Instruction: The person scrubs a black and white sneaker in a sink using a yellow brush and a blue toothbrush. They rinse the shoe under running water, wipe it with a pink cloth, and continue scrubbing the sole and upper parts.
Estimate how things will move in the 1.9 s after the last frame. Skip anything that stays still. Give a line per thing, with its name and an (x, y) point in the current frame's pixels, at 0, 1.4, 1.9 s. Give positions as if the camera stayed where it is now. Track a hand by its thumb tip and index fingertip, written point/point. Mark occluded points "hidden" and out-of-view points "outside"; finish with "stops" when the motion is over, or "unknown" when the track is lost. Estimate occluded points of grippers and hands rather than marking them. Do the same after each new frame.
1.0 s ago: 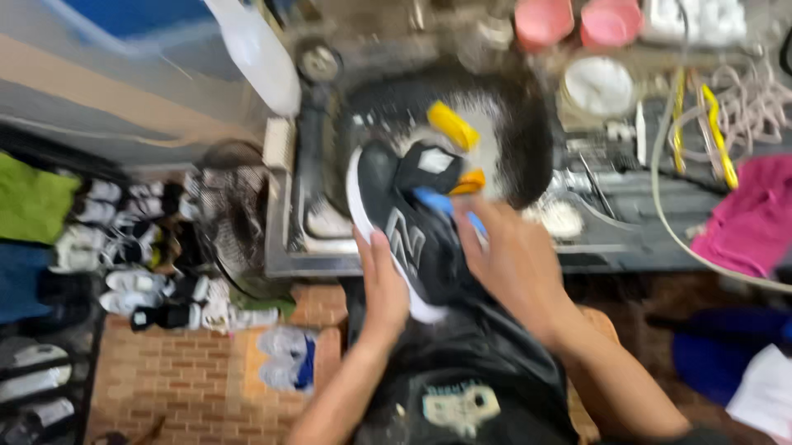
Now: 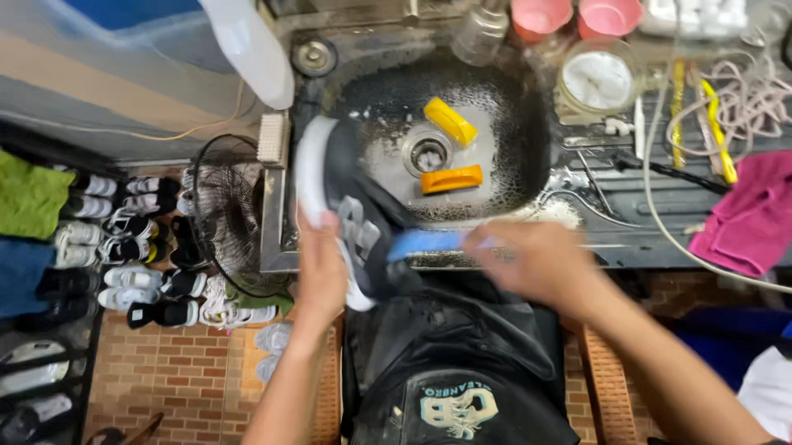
black and white sneaker: (355, 216) (354, 202) (374, 207)
blue toothbrush: (443, 242) (447, 269) (461, 251)
left hand: (320, 217)/(299, 189) (314, 243)/(290, 159) (351, 229)/(334, 198)
right hand: (469, 255)/(470, 250) (459, 281)/(476, 292) (454, 254)/(454, 253)

